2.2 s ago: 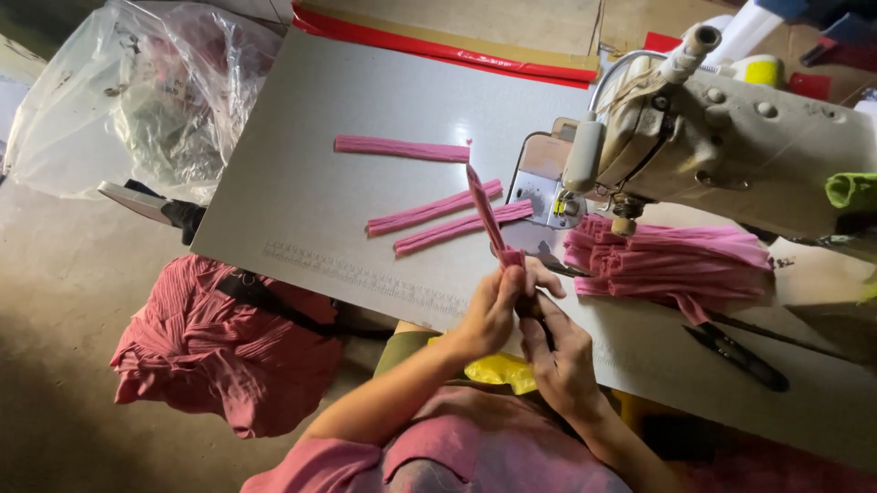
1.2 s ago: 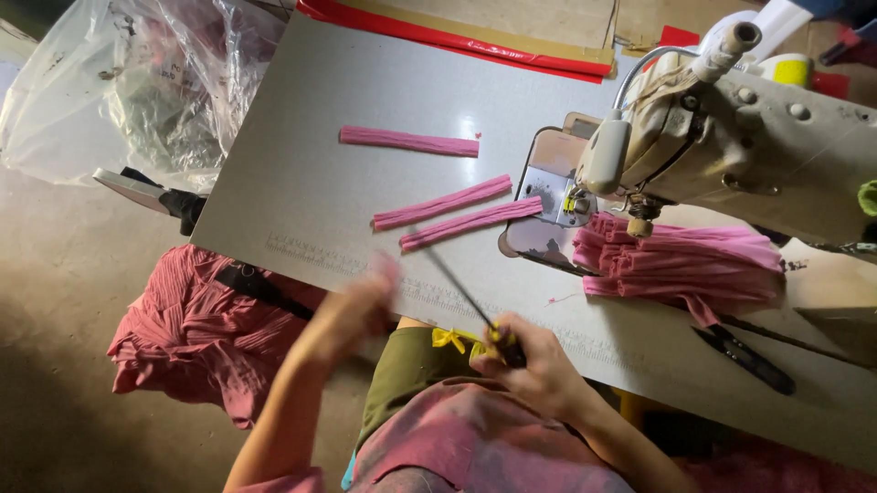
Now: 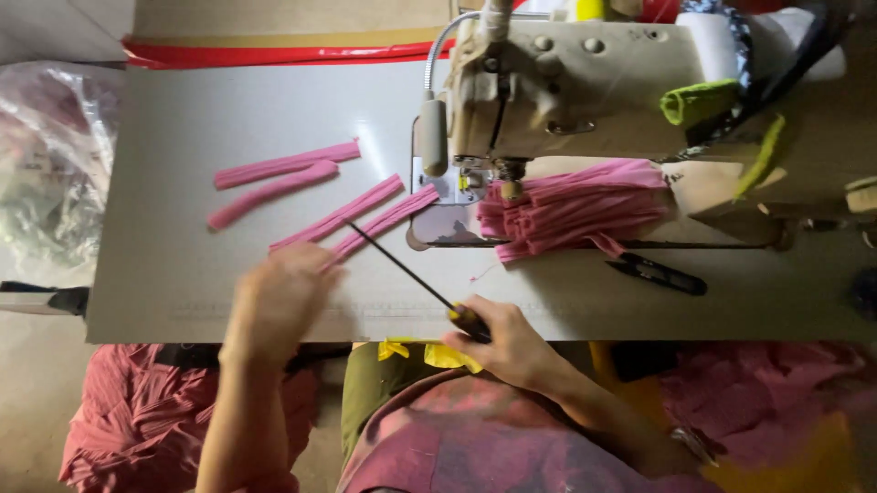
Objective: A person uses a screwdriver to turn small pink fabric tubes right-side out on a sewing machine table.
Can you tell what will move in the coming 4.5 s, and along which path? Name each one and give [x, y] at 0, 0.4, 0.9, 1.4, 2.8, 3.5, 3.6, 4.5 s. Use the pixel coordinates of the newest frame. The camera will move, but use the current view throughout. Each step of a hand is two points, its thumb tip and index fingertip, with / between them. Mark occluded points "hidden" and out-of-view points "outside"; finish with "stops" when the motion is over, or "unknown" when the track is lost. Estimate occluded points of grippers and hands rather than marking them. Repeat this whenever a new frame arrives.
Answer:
yellow and black screwdriver: [422, 283] [534, 331] [607, 284] [480, 313] [474, 283] [499, 285] [501, 284] [514, 290]
pink fabric tube: hidden hidden [530, 250] [433, 293] [374, 301] [380, 303] [381, 301] [379, 319]
left hand: [337, 271]/[333, 267] [536, 243]/[535, 245] [482, 268]/[507, 247] [404, 345]/[393, 327] [376, 279]/[394, 270] [384, 282]/[397, 288] [382, 277]/[397, 277] [412, 310]/[419, 297]
right hand: [446, 339]/[461, 329] [539, 348]/[559, 354] [609, 291]/[636, 303] [492, 324]/[503, 311] [513, 317]/[513, 291] [550, 297]/[556, 266] [552, 296]/[556, 268] [561, 295]/[563, 262]

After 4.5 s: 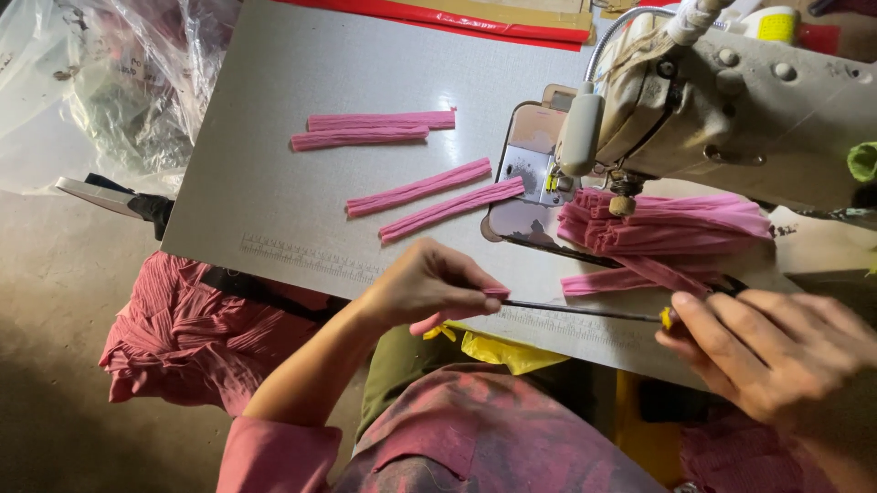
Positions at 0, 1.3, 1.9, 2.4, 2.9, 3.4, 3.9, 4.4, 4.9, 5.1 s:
yellow and black screwdriver: [610, 314] [590, 299] [576, 283] [498, 285] [486, 267] [474, 260] [396, 280] [327, 315] [380, 298] [443, 300]
pink fabric tube: [459, 307] [457, 298] [470, 233] [439, 204] [463, 226] [481, 261] [420, 336] [385, 362] [423, 346] [398, 207]
left hand: [496, 306]/[504, 294] [486, 272]/[486, 304] [467, 209]/[469, 183] [444, 213]/[485, 240] [475, 263]/[520, 287] [473, 271]/[498, 298] [410, 343]/[399, 384] [403, 401]/[396, 327] [432, 363]/[424, 376] [431, 216]/[420, 213]
right hand: [664, 332]/[676, 298] [641, 315]/[655, 290] [616, 315]/[627, 291] [530, 345]/[531, 305] [504, 321]/[502, 337] [500, 324]/[500, 343] [410, 351]/[424, 340] [381, 376]/[388, 359] [436, 349]/[449, 347] [495, 341]/[510, 335]

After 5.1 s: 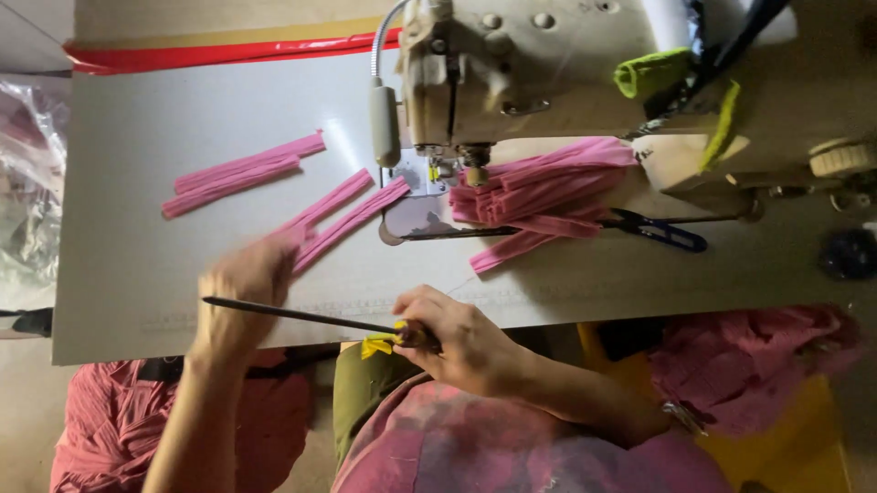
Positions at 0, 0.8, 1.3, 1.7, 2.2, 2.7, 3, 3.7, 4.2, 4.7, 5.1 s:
yellow and black screwdriver: [329, 320] [509, 288] [484, 278] [475, 274] [466, 272] [465, 274] [469, 272] [472, 243] [480, 224] [475, 223] [485, 230]
pink fabric tube: [290, 242] [258, 179] stops
pink fabric tube: [518, 245] [341, 255] [317, 296] [348, 302] [353, 298] [359, 303] [339, 337] [326, 250] [331, 247] [331, 258] [346, 250]
left hand: [308, 243]/[297, 244] [320, 236]/[343, 251] [329, 312]/[290, 301] [340, 283]/[348, 287] [343, 280]/[342, 254] [356, 286]/[353, 258] [393, 293]/[391, 287] [296, 219]/[298, 216] [324, 186]/[327, 191] [346, 199]/[344, 194] [349, 220]/[357, 206]
right hand: [393, 343]/[405, 333] [535, 294]/[537, 299] [513, 312]/[522, 279] [517, 287]/[525, 252] [513, 281]/[509, 233] [509, 283]/[513, 238] [500, 268]/[501, 237] [511, 255]/[522, 233] [520, 241]/[536, 216] [517, 236]/[533, 211] [525, 243]/[537, 214]

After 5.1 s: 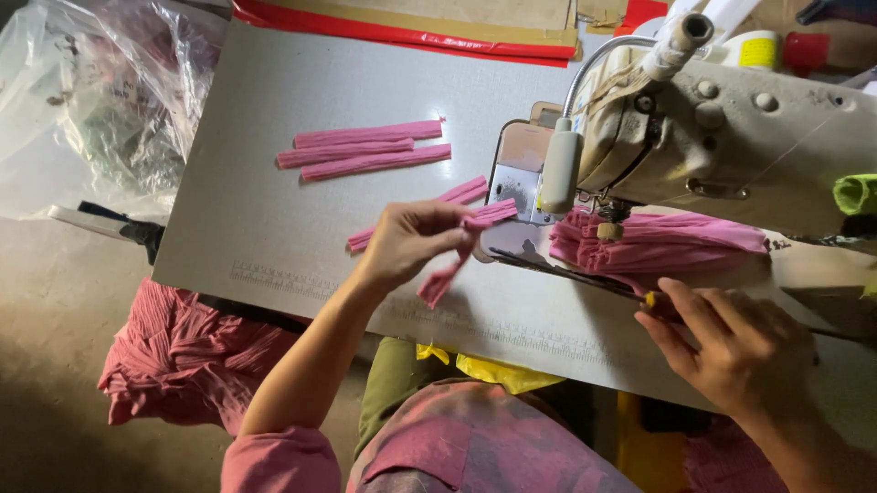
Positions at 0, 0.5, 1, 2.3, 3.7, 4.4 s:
yellow and black screwdriver: [600, 283] [603, 308] [596, 326] [507, 314] [476, 313] [416, 351]
pink fabric tube: [455, 263] [454, 305] [440, 333] [444, 250] [449, 269] [250, 272]
left hand: [469, 236]/[480, 224] [473, 285]/[484, 275] [505, 323]/[511, 308] [433, 236]/[470, 254] [427, 270]/[463, 245] [250, 277]/[195, 244]
right hand: [642, 311]/[666, 286] [658, 335]/[689, 304] [639, 342]/[663, 312] [542, 364]/[544, 340] [501, 347]/[480, 354] [449, 399]/[463, 408]

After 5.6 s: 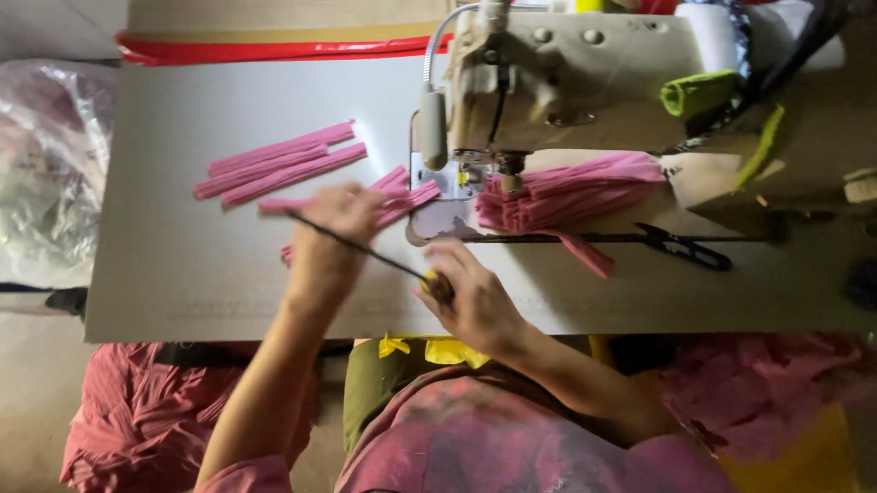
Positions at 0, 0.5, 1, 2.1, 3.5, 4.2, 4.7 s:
yellow and black screwdriver: [377, 256] [534, 295] [525, 286] [515, 265] [540, 276] [489, 273] [434, 296]
pink fabric tube: [581, 251] [488, 246] [412, 260] [411, 283] [400, 306] [391, 237] [385, 234]
left hand: [381, 211]/[385, 198] [457, 260]/[448, 248] [398, 255]/[396, 226] [404, 254]/[410, 265] [448, 294]/[467, 282] [385, 264]/[417, 261] [386, 263]/[425, 278]
right hand: [416, 289]/[432, 279] [557, 308]/[562, 313] [537, 318]/[553, 321] [564, 285]/[571, 252] [576, 283]/[570, 256] [527, 305]/[530, 274] [458, 313]/[449, 333]

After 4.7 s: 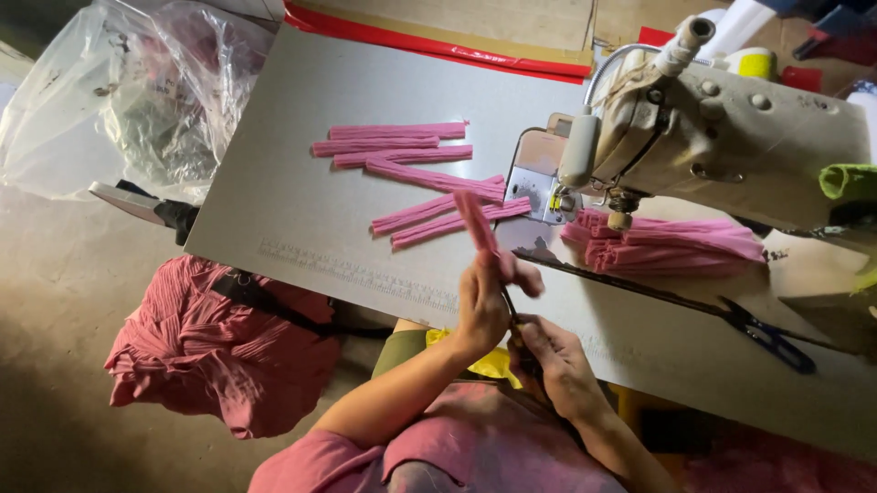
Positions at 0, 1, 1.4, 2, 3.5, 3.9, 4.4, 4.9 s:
yellow and black screwdriver: [507, 301] [484, 301] [468, 310] [435, 292] [586, 293] [587, 298] [608, 294] [596, 291]
pink fabric tube: [480, 230] [468, 249] [260, 200] [431, 276] [434, 176] stops
pink fabric tube: hidden hidden hidden hidden [465, 272] [457, 281] [443, 255] [447, 274]
left hand: [482, 256]/[510, 281] [467, 265]/[497, 292] [247, 214]/[287, 245] [356, 377]/[357, 374] [480, 266]/[476, 223] [464, 259]/[469, 266] [445, 264]/[458, 250] [450, 262]/[432, 234]
right hand: [528, 324]/[511, 341] [503, 327]/[486, 332] [479, 370]/[488, 367] [405, 333]/[426, 319] [602, 330]/[626, 293] [625, 327]/[641, 297] [654, 325]/[672, 282] [651, 313]/[668, 273]

